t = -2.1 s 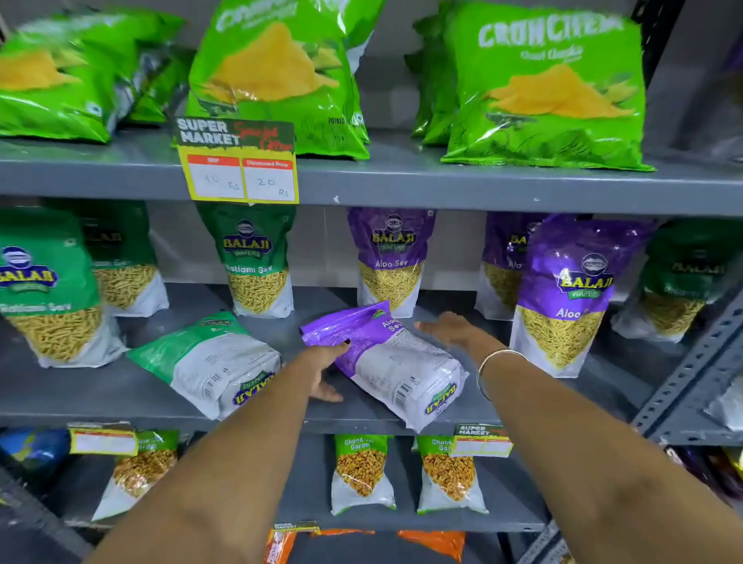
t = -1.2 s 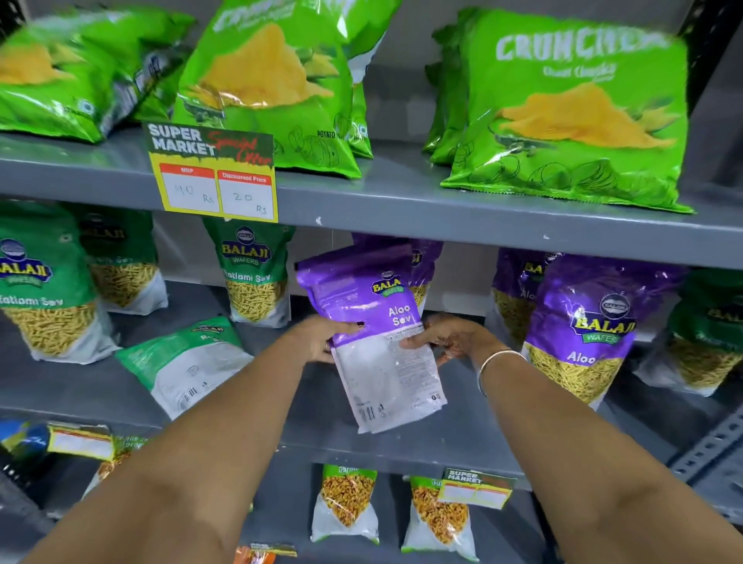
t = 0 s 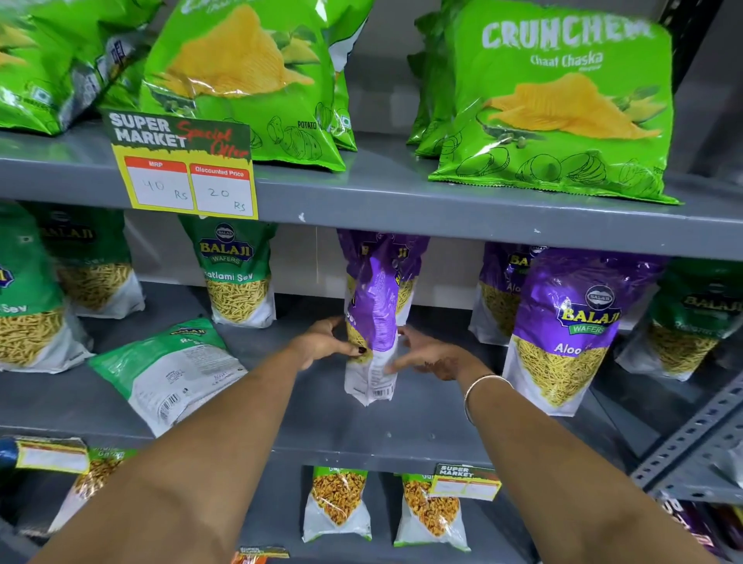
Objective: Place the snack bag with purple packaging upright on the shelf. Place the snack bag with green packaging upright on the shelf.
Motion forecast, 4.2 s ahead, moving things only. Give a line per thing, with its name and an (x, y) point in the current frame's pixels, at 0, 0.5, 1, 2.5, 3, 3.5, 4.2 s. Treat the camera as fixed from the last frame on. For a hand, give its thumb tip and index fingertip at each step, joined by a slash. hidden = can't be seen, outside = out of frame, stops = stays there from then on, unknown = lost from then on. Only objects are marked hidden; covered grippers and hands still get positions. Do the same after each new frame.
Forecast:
purple Balaji Aloo Sev bag: (374, 323) (381, 323) (381, 315) (427, 316) stops
green Balaji Ratlami Sev bag: (168, 372) (168, 372) (168, 372) (154, 379) (128, 379) (135, 312) (183, 305)
left hand: (361, 356)/(350, 324) (345, 354)/(346, 332) (358, 360)/(338, 330) (146, 367)/(149, 388) (136, 371)/(127, 375) (131, 311)/(130, 296) (148, 332)/(161, 315)
right hand: (375, 371)/(382, 335) (398, 368)/(395, 337) (402, 359)/(401, 334) (210, 355)/(212, 362) (189, 382)/(198, 382) (186, 350)/(201, 329) (211, 347)/(248, 338)

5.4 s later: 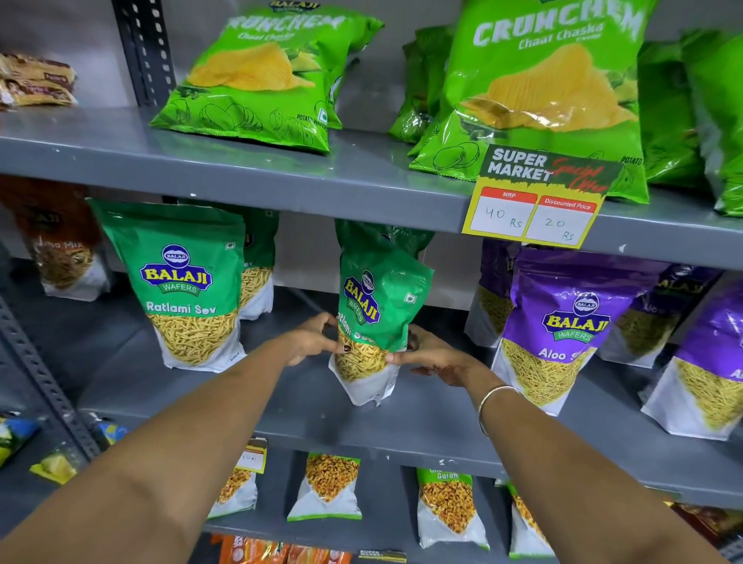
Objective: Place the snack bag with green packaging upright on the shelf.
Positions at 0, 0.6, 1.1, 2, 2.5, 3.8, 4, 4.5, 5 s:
green Balaji Ratlami Sev bag: (181, 286) (181, 286) (181, 286) (181, 286) (178, 282) (142, 320) (142, 319) (146, 319) (148, 321)
left hand: (343, 356)/(338, 332) (346, 356)/(333, 329) (354, 355)/(344, 334) (165, 352)/(151, 323) (178, 349)/(187, 324) (144, 389)/(155, 359) (143, 389)/(155, 357) (145, 388)/(160, 358) (134, 403)/(145, 363)
right hand: (382, 360)/(390, 332) (397, 349)/(398, 325) (379, 350)/(383, 330) (215, 353)/(257, 327) (196, 350)/(214, 321) (162, 390)/(208, 357) (163, 390)/(208, 357) (166, 388)/(210, 356) (176, 391)/(229, 353)

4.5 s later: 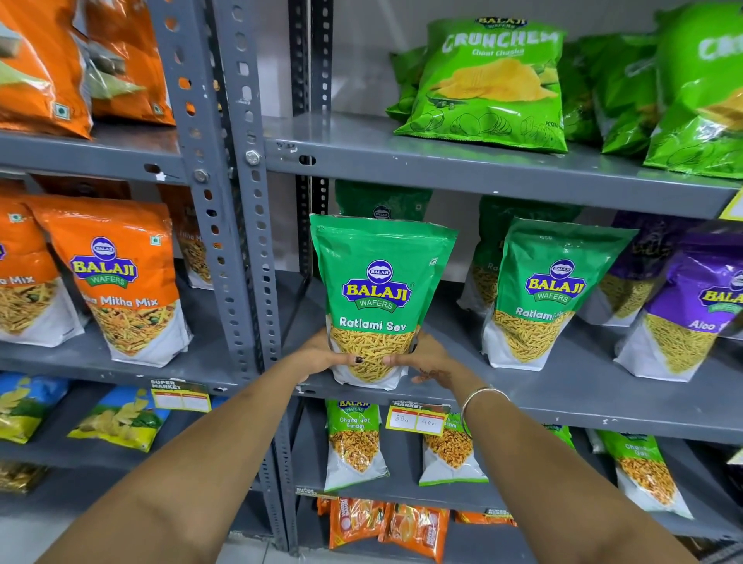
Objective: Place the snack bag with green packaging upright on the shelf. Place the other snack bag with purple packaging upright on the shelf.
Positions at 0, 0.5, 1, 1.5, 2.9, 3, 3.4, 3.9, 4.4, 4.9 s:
purple Balaji Aloo Sev bag: (685, 309) (685, 309) (685, 309) (685, 309) (685, 309) (685, 309) (685, 309) (685, 309) (675, 303) (720, 331)
green Balaji Ratlami Sev bag: (544, 293) (544, 293) (544, 293) (544, 293) (566, 320) stops
left hand: (358, 362)/(350, 338) (351, 375)/(331, 343) (483, 365)/(455, 359) (508, 350)/(484, 332) (531, 382)/(496, 355) (533, 383)/(497, 355) (548, 411)/(492, 402) (656, 376)/(606, 354) (665, 364)/(600, 344) (699, 400)/(647, 372)
right hand: (382, 361)/(397, 335) (392, 364)/(410, 332) (570, 377)/(578, 380) (550, 349)/(536, 323) (566, 379)/(553, 351) (565, 379)/(553, 350) (595, 379)/(597, 354) (706, 373)/(714, 357) (703, 367)/(688, 345) (740, 396)/(718, 374)

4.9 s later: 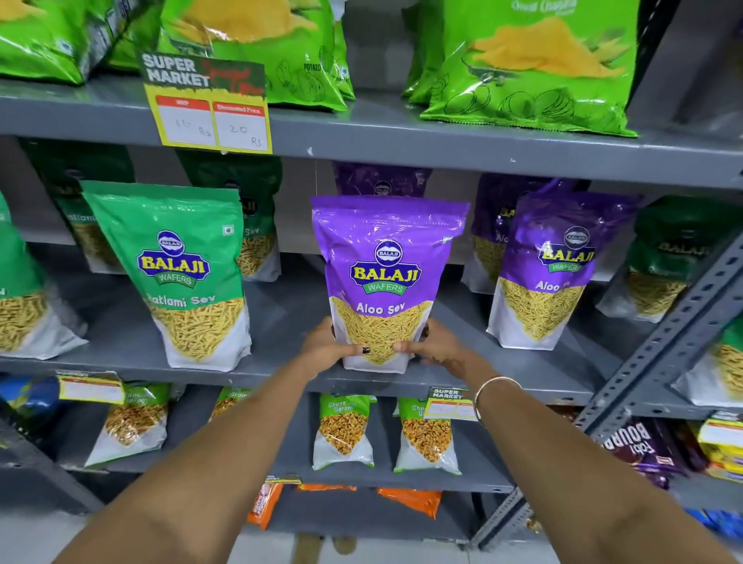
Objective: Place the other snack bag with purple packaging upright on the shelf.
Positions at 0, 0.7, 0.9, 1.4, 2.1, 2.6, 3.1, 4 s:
purple Balaji Aloo Sev bag: (554, 270) (554, 270) (554, 270) (554, 270) (539, 267) (546, 283) (559, 299) (555, 298)
left hand: (365, 354)/(345, 330) (364, 354)/(344, 330) (365, 355)/(339, 331) (386, 329)/(331, 278) (532, 329)/(499, 307) (527, 341)/(502, 325) (538, 359)/(507, 346) (540, 361)/(504, 343)
right hand: (394, 348)/(402, 328) (396, 355)/(401, 333) (395, 354)/(399, 329) (457, 344)/(484, 327) (539, 315)/(546, 305) (543, 331)/(543, 319) (557, 351)/(546, 339) (552, 354)/(551, 345)

